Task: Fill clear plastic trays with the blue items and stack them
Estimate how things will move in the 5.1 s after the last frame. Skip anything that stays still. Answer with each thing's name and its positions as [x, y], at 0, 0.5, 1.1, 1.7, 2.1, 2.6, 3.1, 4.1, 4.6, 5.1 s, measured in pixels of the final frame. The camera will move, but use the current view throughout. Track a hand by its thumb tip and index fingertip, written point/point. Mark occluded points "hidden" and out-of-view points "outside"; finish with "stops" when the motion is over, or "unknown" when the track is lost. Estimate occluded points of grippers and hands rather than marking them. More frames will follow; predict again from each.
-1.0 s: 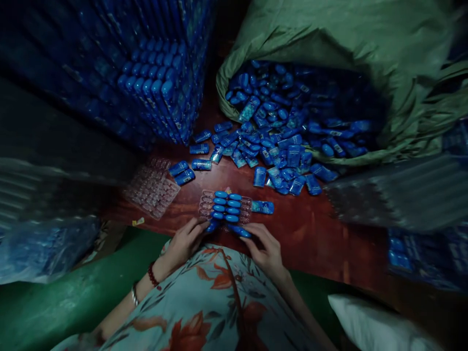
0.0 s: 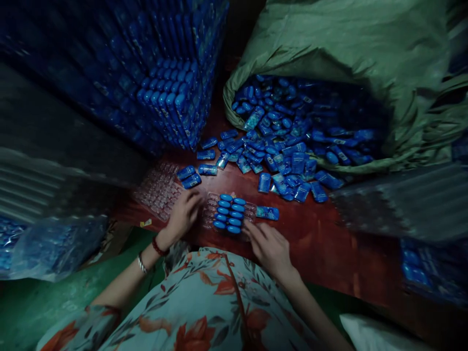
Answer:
small blue packet: [192, 181] [199, 179] [204, 231] [200, 229] [199, 226] [208, 234] [216, 237] [220, 229] stops
small blue packet: [267, 213] [273, 216] [257, 239] [252, 246] [234, 243] [236, 240] [234, 240] [235, 233] stops
small blue packet: [208, 170] [208, 170] [208, 170] [208, 170] [208, 170] [208, 170] [208, 170] [218, 170] [199, 188] [201, 193]
small blue packet: [264, 182] [264, 182] [264, 182] [264, 182] [264, 182] [264, 182] [264, 182] [261, 180] [269, 211] [272, 206]
left hand: [200, 203]/[206, 196] [201, 183]/[202, 178] [202, 225]/[200, 219] [195, 227]/[197, 221] [197, 231]/[194, 221] [200, 236]/[208, 224] [211, 248]/[224, 237] [219, 173]/[217, 166] [195, 187]/[198, 181] [198, 196]/[204, 190]
right hand: [252, 230]/[245, 219] [275, 219]/[273, 214] [259, 241]/[261, 235] [257, 248]/[261, 240] [245, 251]/[237, 241] [244, 246]/[233, 239] [237, 246]/[228, 239] [256, 185]/[261, 169] [267, 199]/[268, 197] [271, 202]/[274, 196]

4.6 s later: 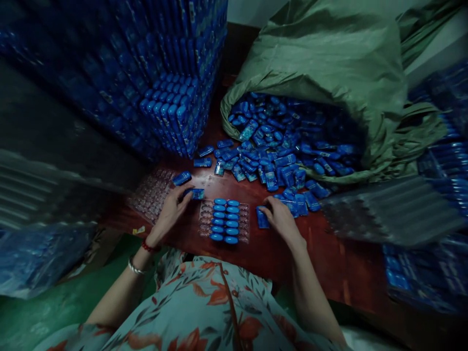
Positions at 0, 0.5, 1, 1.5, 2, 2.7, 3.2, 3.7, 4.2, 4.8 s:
small blue packet: [196, 194] [198, 199] [204, 199] [213, 200] [213, 197] [211, 200] [215, 192] stops
small blue packet: [263, 217] [266, 213] [247, 207] stops
small blue packet: [181, 178] [181, 178] [181, 178] [181, 178] [181, 178] [181, 178] [191, 177] [196, 208] [207, 204] [212, 197]
small blue packet: hidden hidden [263, 200] [263, 200] [263, 200] [263, 200] [262, 203] [265, 225] [247, 213] [248, 211]
left hand: [192, 193]/[195, 187] [194, 201]/[201, 196] [195, 203]/[204, 195] [200, 202]/[213, 196] [203, 199]/[215, 196] [205, 199]/[214, 196] [191, 182]/[194, 172] [194, 209]/[195, 205] [197, 209]/[207, 207] [208, 192]/[210, 189]
right hand: [261, 206]/[262, 204] [265, 209]/[268, 203] [258, 212]/[246, 203] [256, 212]/[242, 204] [253, 211]/[241, 203] [252, 210]/[241, 200] [263, 207]/[266, 201] [270, 228]/[271, 221] [259, 221]/[244, 214] [252, 199]/[249, 192]

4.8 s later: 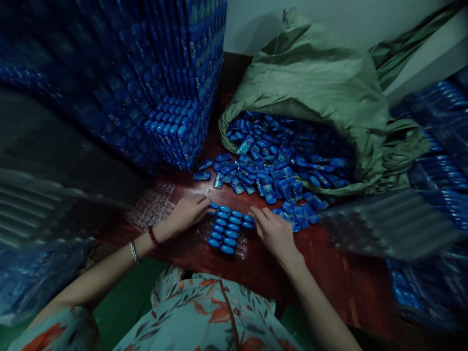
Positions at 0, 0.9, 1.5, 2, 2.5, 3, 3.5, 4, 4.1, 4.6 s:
small blue packet: [202, 175] [195, 221] [208, 218] [212, 215] stops
small blue packet: hidden [262, 237] [246, 231] [255, 230] stops
small blue packet: hidden [218, 186] [218, 186] [217, 186] [204, 191] [202, 226] [209, 222] stops
small blue packet: hidden hidden hidden [258, 198] [272, 207] [252, 241] [252, 236] [256, 237] stops
small blue packet: hidden hidden hidden hidden hidden hidden hidden [229, 177] [229, 176] [185, 205]
small blue packet: hidden hidden hidden hidden hidden hidden hidden [272, 214] [268, 216] [252, 251]
left hand: [208, 205]/[210, 202] [194, 221]/[194, 220] [202, 224]/[209, 225] [215, 187]/[211, 183] [202, 191]/[199, 189] [192, 229]/[197, 224] [205, 230]/[213, 231] [232, 181]/[227, 174] [230, 182]/[228, 170] [187, 207]/[183, 201]
right hand: [251, 213]/[248, 206] [269, 237]/[269, 230] [252, 237]/[242, 233] [252, 203]/[249, 196] [268, 207]/[270, 199] [255, 250]/[246, 239] [246, 244]/[237, 238] [271, 219]/[274, 205] [267, 222]/[269, 208] [258, 259]/[254, 250]

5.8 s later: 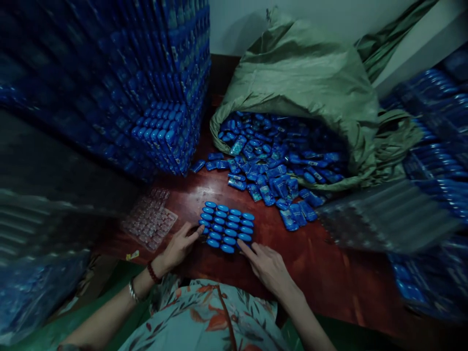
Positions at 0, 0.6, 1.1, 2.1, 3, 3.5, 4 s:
small blue packet: [198, 166] [198, 166] [197, 167] [179, 240] [186, 242] [189, 244] [200, 246]
small blue packet: hidden hidden [254, 189] [270, 254] [256, 253] [244, 253] [244, 250]
left hand: [194, 236]/[206, 227] [194, 235]/[206, 231] [200, 183]/[202, 179] [176, 235]/[175, 227] [181, 248]/[183, 238] [185, 247]/[186, 235] [196, 256]/[211, 249]
right hand: [252, 253]/[237, 240] [251, 246]/[237, 235] [248, 197]/[242, 193] [276, 252]/[277, 247] [261, 257]/[263, 249] [257, 264]/[243, 253] [255, 260]/[239, 255]

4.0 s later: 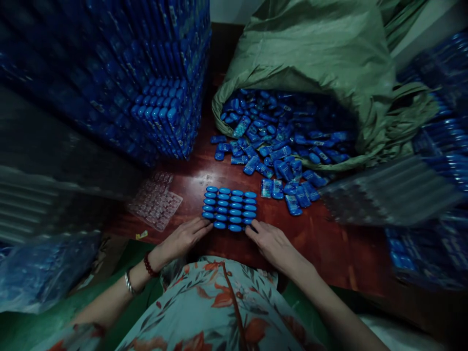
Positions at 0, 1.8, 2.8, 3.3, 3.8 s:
clear plastic tray: [229, 211] [145, 81] [140, 70] stops
clear plastic tray: [155, 202] [155, 202] [157, 201] [229, 209] [232, 216]
right hand: [260, 236]/[244, 233] [162, 3]/[161, 10] [174, 201]/[176, 201] [247, 209]/[246, 211] [244, 167]/[249, 154]

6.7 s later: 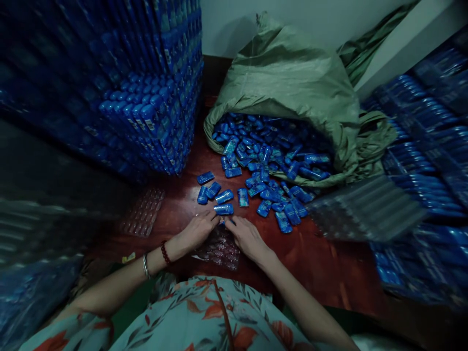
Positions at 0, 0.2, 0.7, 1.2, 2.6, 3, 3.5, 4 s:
clear plastic tray: [216, 247] [216, 247] [216, 247] [216, 247] [213, 242] [209, 240] [209, 240] [215, 235]
small blue packet: [224, 197] [224, 197] [224, 197] [226, 194] [210, 229] [210, 225] stops
small blue packet: [224, 210] [224, 210] [224, 210] [224, 206] [220, 230] [217, 234] stops
small blue packet: [203, 195] [203, 195] [203, 195] [203, 195] [203, 195] [199, 193] [179, 214] [207, 233]
small blue packet: [213, 190] [213, 190] [213, 190] [213, 190] [213, 190] [209, 189] [244, 209] [222, 233]
left hand: [211, 223]/[220, 222] [209, 224]/[221, 221] [209, 226]/[222, 218] [226, 195]/[231, 191] [204, 236]/[215, 229] [205, 198]/[200, 186] [176, 220]/[176, 209] [199, 241]/[209, 233]
right hand: [234, 229]/[221, 222] [233, 224]/[224, 219] [226, 232]/[218, 226] [226, 209]/[227, 201] [223, 236]/[216, 226] [209, 194]/[206, 180] [247, 213]/[249, 200] [236, 243]/[222, 231]

